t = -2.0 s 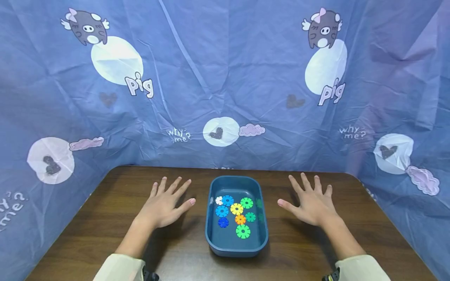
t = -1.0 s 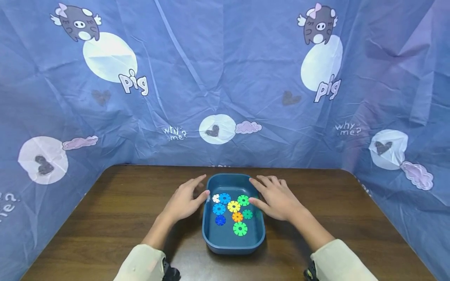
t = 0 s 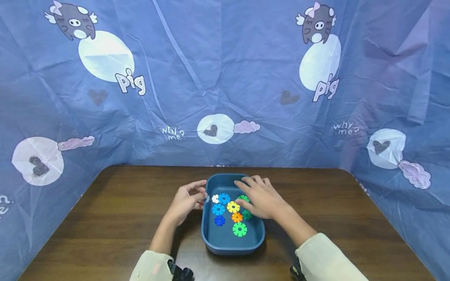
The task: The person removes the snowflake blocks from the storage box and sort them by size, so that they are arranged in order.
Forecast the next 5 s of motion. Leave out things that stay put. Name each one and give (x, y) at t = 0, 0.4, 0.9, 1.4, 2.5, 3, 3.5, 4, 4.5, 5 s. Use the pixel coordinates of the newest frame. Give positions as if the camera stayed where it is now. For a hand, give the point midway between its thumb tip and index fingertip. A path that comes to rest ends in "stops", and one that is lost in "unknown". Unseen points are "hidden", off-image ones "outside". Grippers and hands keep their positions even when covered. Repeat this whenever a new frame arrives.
light blue snowflake block: (224, 199) (224, 199) (224, 199) (224, 199) (224, 198) (223, 200) (224, 199) (227, 195) (238, 185) (254, 173)
right hand: (233, 190) (229, 189) (223, 191) (220, 194) (220, 195) (221, 193) (223, 192) (225, 187) (235, 178) (251, 167)

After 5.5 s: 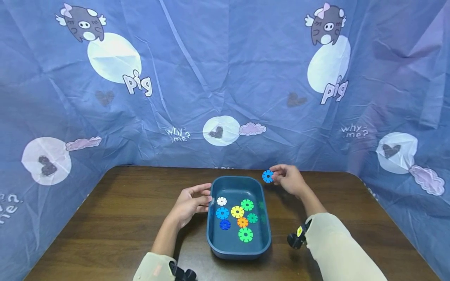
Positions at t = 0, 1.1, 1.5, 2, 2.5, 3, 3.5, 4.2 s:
light blue snowflake block: (268, 176) (265, 185) stops
right hand: (267, 172) (268, 180) (263, 173) (246, 177) (230, 193) (232, 206) stops

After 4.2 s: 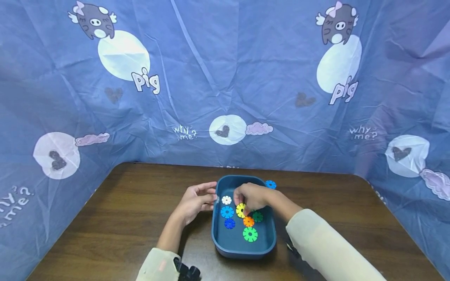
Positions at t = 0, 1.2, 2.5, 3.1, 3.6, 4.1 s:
yellow snowflake block: (242, 210) (251, 187) (285, 180) (283, 184) stops
right hand: (238, 206) (248, 181) (283, 176) (282, 180) (282, 181) (280, 170)

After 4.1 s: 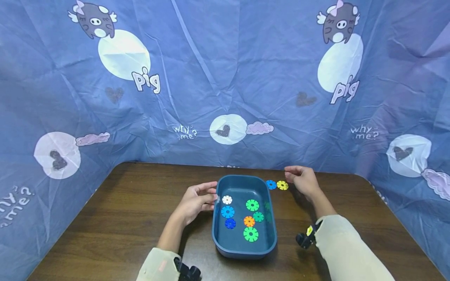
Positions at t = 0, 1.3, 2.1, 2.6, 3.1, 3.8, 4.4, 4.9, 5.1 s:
light blue snowflake block: (228, 212) (228, 212) (228, 212) (230, 214) (232, 210) (242, 188) (269, 176) (295, 179) (297, 183)
right hand: (281, 170) (231, 199) (222, 209) (225, 209) (229, 202) (239, 181) (267, 170) (292, 174) (295, 177)

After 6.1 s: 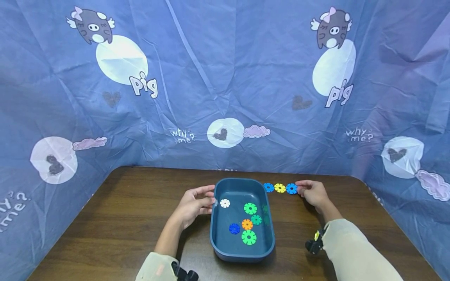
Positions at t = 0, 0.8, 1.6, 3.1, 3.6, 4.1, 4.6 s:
bright green snowflake block: (249, 237) (249, 237) (249, 237) (239, 231) (238, 230) (238, 229) (238, 227)
right hand: (291, 185) (289, 182) (257, 182) (235, 229) (231, 226) (231, 226) (233, 219)

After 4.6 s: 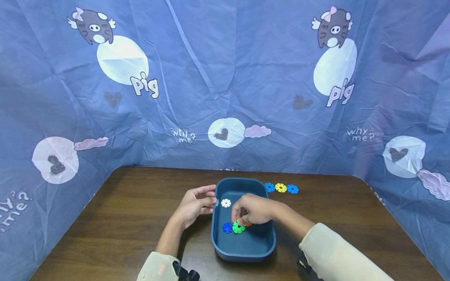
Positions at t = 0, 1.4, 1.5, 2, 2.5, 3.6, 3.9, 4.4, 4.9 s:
bright green snowflake block: (239, 226) (285, 175) (289, 175) (301, 178) (309, 185) (305, 189) stops
right hand: (234, 219) (281, 170) (285, 170) (299, 173) (307, 181) (305, 186) (304, 186) (303, 181) (281, 174)

